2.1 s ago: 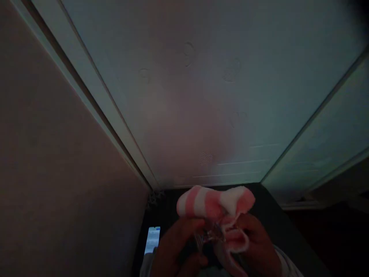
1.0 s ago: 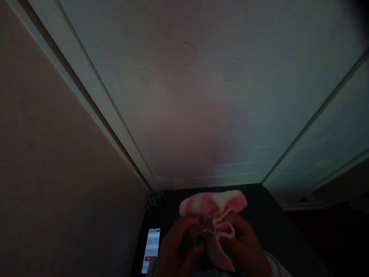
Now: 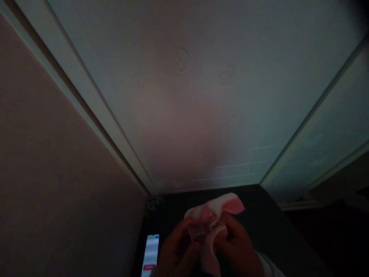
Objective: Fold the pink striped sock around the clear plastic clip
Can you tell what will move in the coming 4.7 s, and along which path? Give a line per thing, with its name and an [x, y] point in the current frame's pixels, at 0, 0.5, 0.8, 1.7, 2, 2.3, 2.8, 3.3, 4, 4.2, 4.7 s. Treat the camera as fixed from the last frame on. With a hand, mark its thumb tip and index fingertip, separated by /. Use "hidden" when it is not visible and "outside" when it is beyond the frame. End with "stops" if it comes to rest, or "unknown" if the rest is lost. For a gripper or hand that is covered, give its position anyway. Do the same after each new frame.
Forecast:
small clear stemmed glass: [199, 229] [197, 226] [199, 229] [199, 232] [202, 232] [205, 231] [204, 235] [205, 239] [195, 238] [194, 234] [200, 230]
left hand: [196, 244]/[196, 224] [194, 238]/[189, 218] [195, 238]/[193, 220] [196, 236]/[198, 226] [203, 242]/[202, 239] [203, 244]/[201, 234] [207, 250]/[202, 238] [210, 253]/[203, 247] [202, 244]/[202, 237] [199, 242]/[199, 232] [199, 243]/[193, 226]
right hand: [209, 232]/[214, 240] [208, 228]/[204, 227] [207, 233]/[211, 234] [208, 231]/[211, 238] [214, 229]/[214, 234] [217, 222]/[212, 231] [212, 227]/[212, 230] [212, 222]/[214, 230] [209, 226]/[217, 221] [211, 225]/[219, 223] [221, 218]/[220, 221]

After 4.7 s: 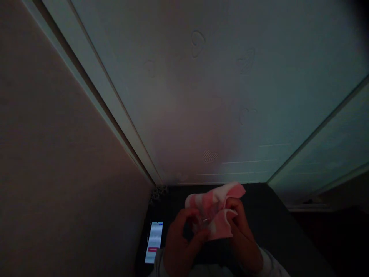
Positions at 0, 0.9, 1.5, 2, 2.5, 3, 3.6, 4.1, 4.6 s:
pink and white striped cloth: [218, 206] [222, 203] [217, 200] [214, 203] [212, 208] [211, 206] [210, 205] [209, 206] [211, 210]
small clear stemmed glass: [205, 220] [203, 209] [201, 207] [197, 218] [195, 217] [197, 220] [197, 218] [196, 218] [198, 215]
left hand: [203, 232]/[198, 216] [197, 222]/[193, 211] [199, 222]/[194, 208] [202, 220]/[203, 213] [200, 220]/[202, 210] [200, 225]/[204, 216] [200, 221]/[203, 213] [199, 221]/[200, 213] [200, 222]/[197, 209]
right hand: [226, 210]/[226, 213] [236, 205]/[231, 200] [228, 212]/[223, 205] [216, 214]/[212, 209] [217, 215]/[203, 208] [211, 225]/[208, 229] [209, 220]/[203, 222] [206, 221]/[201, 222] [209, 218]/[205, 213]

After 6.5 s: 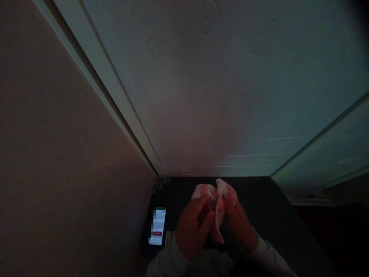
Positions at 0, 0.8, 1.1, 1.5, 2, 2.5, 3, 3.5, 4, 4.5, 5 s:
pink and white striped cloth: hidden hidden [220, 197] [216, 199] [216, 206] [219, 213] [220, 204] [215, 210] [214, 213] [214, 216] [216, 224]
left hand: [212, 214]/[211, 199] [210, 216]/[210, 200] [211, 217]/[210, 203] [204, 208]/[203, 198] [203, 207]/[205, 206] [201, 207]/[203, 201] [200, 206]/[201, 198] [199, 204]/[202, 197] [193, 200]/[196, 211] [198, 203]/[201, 210] [198, 205]/[204, 207]

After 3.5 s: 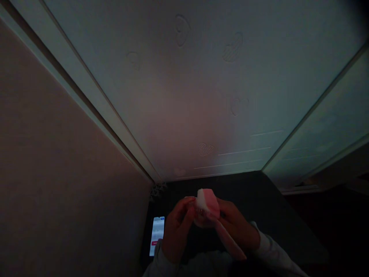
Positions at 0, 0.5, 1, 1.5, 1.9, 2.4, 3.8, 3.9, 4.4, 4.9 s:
pink and white striped cloth: [209, 211] [209, 214] [209, 218] [212, 225] [215, 228] [214, 226] [215, 226] [216, 225] [212, 214] [209, 212]
left hand: [193, 208]/[196, 200] [187, 204]/[191, 214] [192, 207]/[197, 213] [192, 208]/[198, 210] [197, 220]/[203, 217] [193, 215]/[195, 202] [198, 225]/[201, 212] [197, 224]/[203, 214] [186, 204]/[190, 212] [188, 202]/[189, 224]

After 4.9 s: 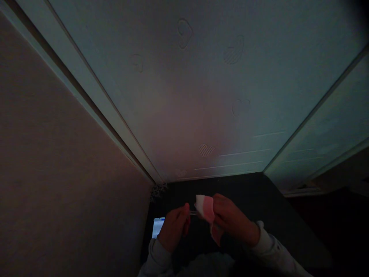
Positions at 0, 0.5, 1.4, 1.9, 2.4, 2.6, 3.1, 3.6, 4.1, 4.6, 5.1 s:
pink and white striped cloth: [209, 212] [210, 211] [210, 215] [209, 208] [211, 217] [212, 218] [211, 224] [217, 226] stops
small clear stemmed glass: [196, 212] [198, 214] [199, 213] [200, 212] [201, 216] [201, 216] [201, 220] [200, 215] [198, 216] [199, 218] [200, 219]
left hand: [189, 203]/[190, 224] [195, 214]/[194, 220] [190, 210]/[194, 206] [193, 212]/[196, 206] [193, 213]/[197, 208] [194, 214]/[197, 208] [195, 226]/[197, 213] [195, 223]/[193, 202] [189, 207]/[191, 223] [192, 213]/[192, 223] [194, 218]/[193, 225]
right hand: [208, 213]/[208, 219] [208, 210]/[209, 218] [205, 213]/[203, 216] [206, 214]/[211, 191] [208, 220]/[199, 211] [208, 221]/[203, 214] [207, 221]/[206, 217] [207, 219]/[208, 217] [213, 222]/[202, 216] [212, 222]/[203, 216] [212, 220]/[207, 217]

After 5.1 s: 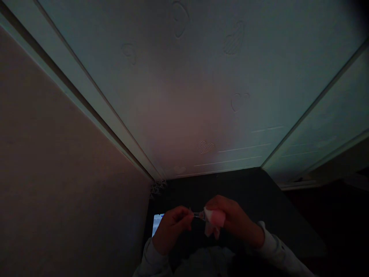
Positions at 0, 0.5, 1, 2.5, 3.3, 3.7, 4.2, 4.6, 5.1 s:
left hand: [193, 215]/[192, 222] [194, 217]/[194, 217] [192, 216]/[193, 212] [196, 222]/[197, 210] [194, 211]/[195, 205] [194, 214]/[191, 196] [193, 210]/[194, 206] stops
right hand: [211, 216]/[206, 214] [213, 214]/[205, 213] [208, 215]/[212, 219] [211, 212]/[204, 209] stops

